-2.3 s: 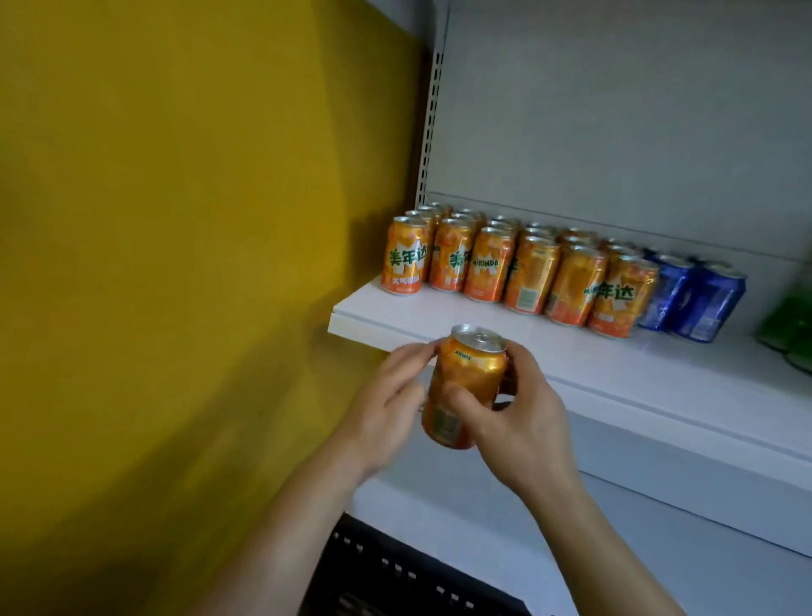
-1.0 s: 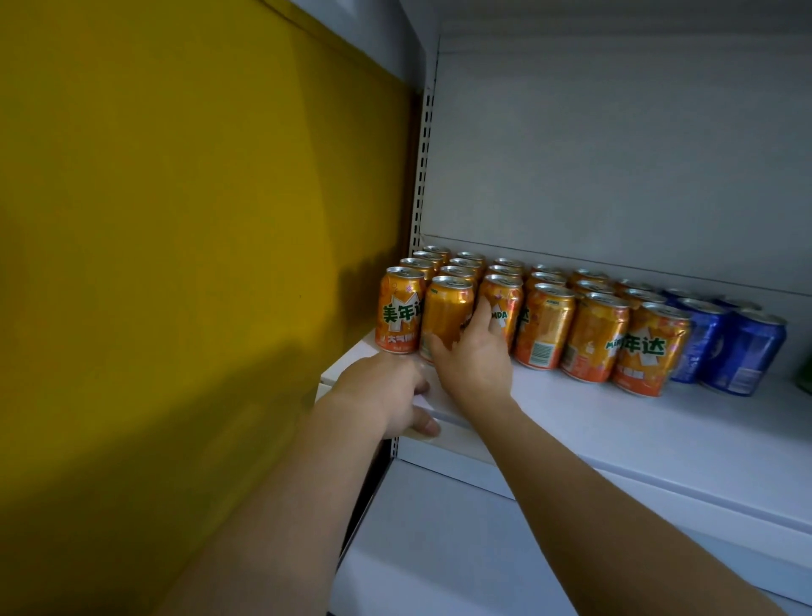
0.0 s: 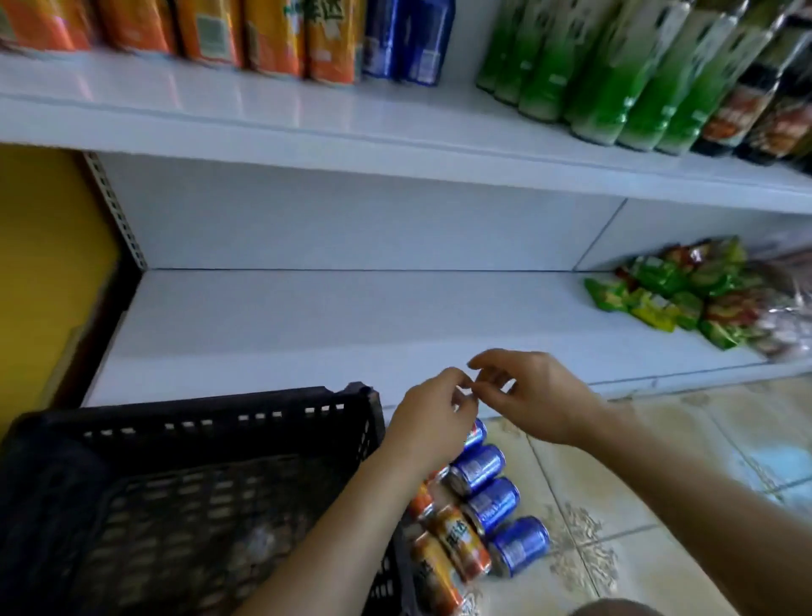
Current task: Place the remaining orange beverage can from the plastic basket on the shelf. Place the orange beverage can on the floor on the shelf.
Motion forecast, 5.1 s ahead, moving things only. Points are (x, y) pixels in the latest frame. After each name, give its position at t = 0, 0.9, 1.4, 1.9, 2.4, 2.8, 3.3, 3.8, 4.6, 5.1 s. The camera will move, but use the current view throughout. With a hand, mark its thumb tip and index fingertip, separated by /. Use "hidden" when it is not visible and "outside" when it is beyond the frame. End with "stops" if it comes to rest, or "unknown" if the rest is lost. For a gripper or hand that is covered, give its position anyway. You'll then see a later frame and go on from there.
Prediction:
orange Mirinda can: (436, 574) (425, 569) (482, 441) (531, 163) outside outside outside outside stops
orange Mirinda can: (463, 542) (463, 542) (463, 542) hidden hidden hidden hidden hidden (456, 527) (450, 543)
left hand: (470, 394)/(473, 386) (448, 556)/(430, 561) (495, 429)/(465, 412) (544, 122)/(470, 128) outside (141, 68)/outside (127, 70)/outside (259, 152)/(224, 112) (455, 521)/(448, 527) (465, 523)/(452, 542)
right hand: (477, 384)/(468, 366) (458, 576)/(449, 570) (480, 473)/(482, 451) (491, 227)/(494, 196) (187, 15)/outside outside outside (298, 179)/(301, 159) (473, 548)/(471, 533) (475, 566)/(472, 562)

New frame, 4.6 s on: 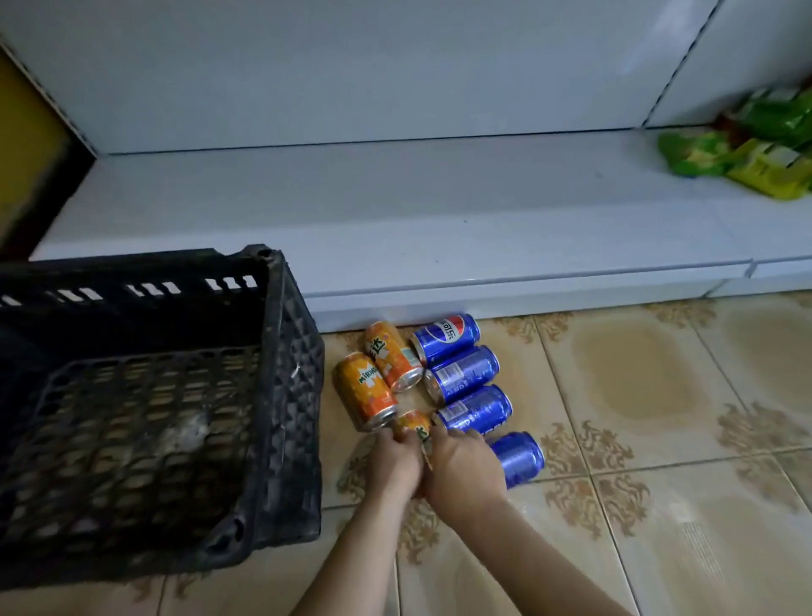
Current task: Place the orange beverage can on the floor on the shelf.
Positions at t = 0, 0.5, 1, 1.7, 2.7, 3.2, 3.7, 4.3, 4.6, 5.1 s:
orange Mirinda can: (414, 434) (407, 452) (402, 362) outside outside outside stops
orange Mirinda can: (365, 390) (365, 390) (365, 390) hidden hidden hidden hidden (362, 384) (364, 388) (309, 150)
left hand: (407, 426)/(405, 434) (424, 430)/(414, 452) (422, 351)/(391, 339) outside outside outside (343, 264)/(355, 272) (381, 377)/(363, 398) (368, 374)/(364, 394) (217, 113)/(256, 81)
right hand: (427, 459)/(429, 442) (427, 479)/(425, 475) (399, 398)/(407, 360) outside outside outside (365, 254)/(350, 254) (386, 409)/(376, 398) (387, 384)/(382, 379) (265, 106)/(266, 66)

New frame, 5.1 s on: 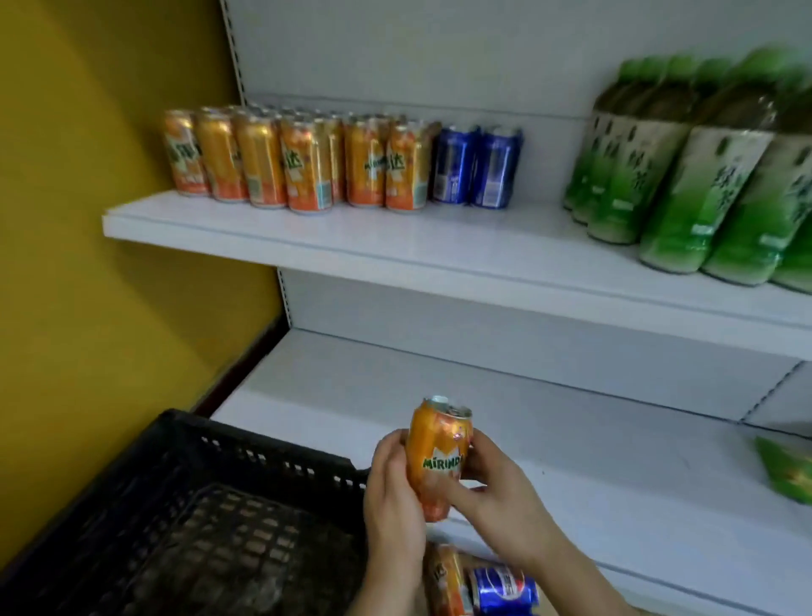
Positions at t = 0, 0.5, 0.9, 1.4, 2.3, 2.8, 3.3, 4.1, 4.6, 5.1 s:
orange Mirinda can: (439, 457) (385, 224) (362, 183) (361, 180) (353, 183) stops
orange Mirinda can: (447, 582) (447, 582) (447, 582) (447, 582) (447, 582) (437, 566) (427, 557) (435, 353) (426, 188) (398, 180)
left hand: (399, 443)/(424, 433) (336, 198)/(324, 188) (345, 228)/(310, 166) (350, 228)/(314, 174) (434, 529)/(444, 520) unknown
right hand: (428, 472)/(434, 441) (356, 214)/(397, 187) (331, 178)/(369, 161) (333, 187)/(371, 167) (463, 513)/(456, 500) (441, 585)/(455, 550) (411, 576)/(439, 545) (447, 363)/(467, 304) (395, 211)/(447, 152) (371, 195)/(419, 151)

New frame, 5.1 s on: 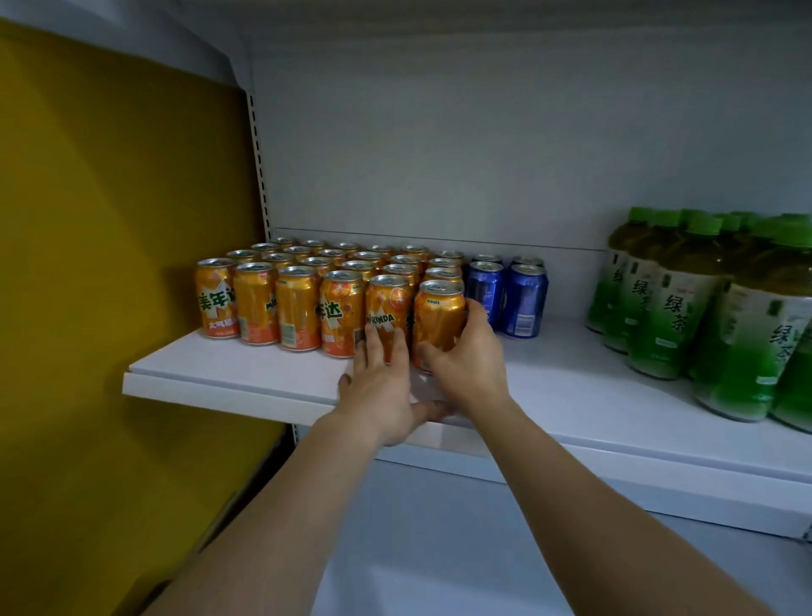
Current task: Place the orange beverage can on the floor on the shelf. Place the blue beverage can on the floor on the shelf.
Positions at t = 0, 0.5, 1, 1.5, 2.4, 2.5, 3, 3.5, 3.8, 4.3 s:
blue Pepsi can: hidden hidden hidden hidden outside outside outside (578, 427) (568, 353) (504, 306)
left hand: (451, 398)/(394, 318) (453, 400)/(396, 321) (491, 446)/(498, 450) outside outside outside outside (566, 403)/(561, 414) (551, 347)/(526, 319) (494, 337)/(491, 289)
right hand: (414, 343)/(458, 297) (419, 342)/(460, 302) (550, 434)/(526, 408) outside outside outside outside/(590, 598) (545, 460)/(603, 360) (534, 378)/(584, 312) (482, 322)/(517, 281)

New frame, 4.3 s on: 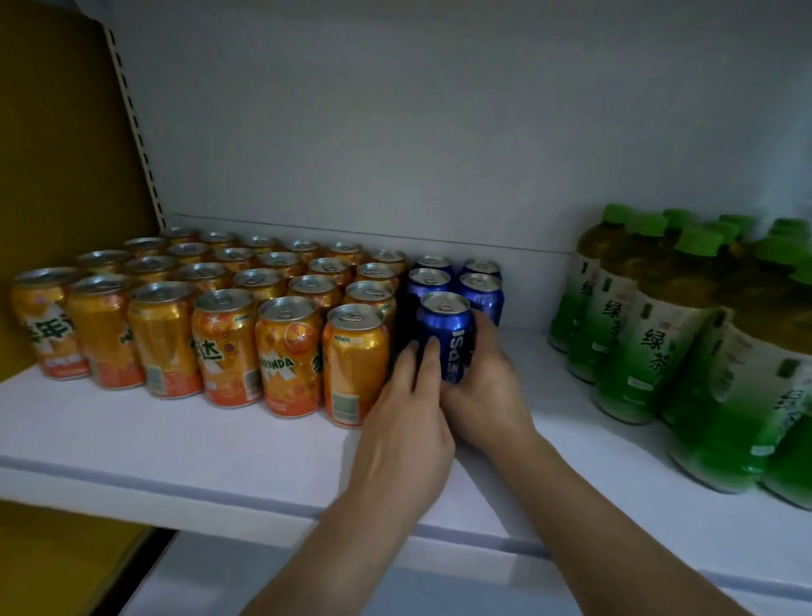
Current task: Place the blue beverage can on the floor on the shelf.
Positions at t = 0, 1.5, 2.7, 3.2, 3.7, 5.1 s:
blue Pepsi can: (444, 340) (425, 338) stops
blue Pepsi can: outside outside outside outside outside (486, 359)
left hand: (431, 383)/(428, 319) outside outside outside (484, 527)/(486, 504) (485, 435)/(479, 446)
right hand: (418, 358)/(465, 302) outside/(616, 595) outside outside outside/(628, 554) (544, 435)/(533, 439)

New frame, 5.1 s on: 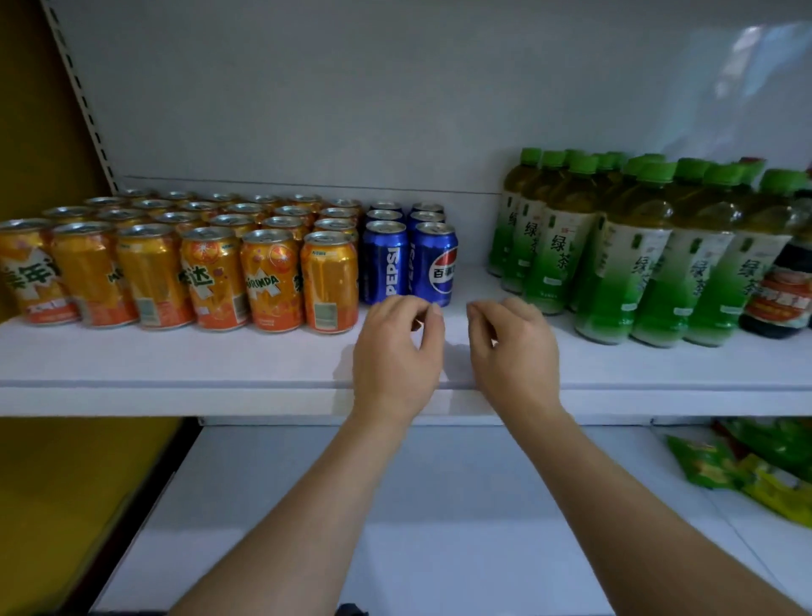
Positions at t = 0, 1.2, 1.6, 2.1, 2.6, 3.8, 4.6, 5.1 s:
blue Pepsi can: hidden outside outside (499, 480) (437, 314) (389, 285) (374, 271) hidden
left hand: (439, 305)/(435, 318) outside outside (456, 456)/(466, 516) (388, 330)/(361, 274) (371, 324)/(348, 263) (498, 602)/(507, 614) outside
right hand: (482, 309)/(475, 317) outside outside (491, 515)/(529, 427) (409, 340)/(465, 263) (374, 312)/(421, 267) (555, 566)/(541, 567) outside

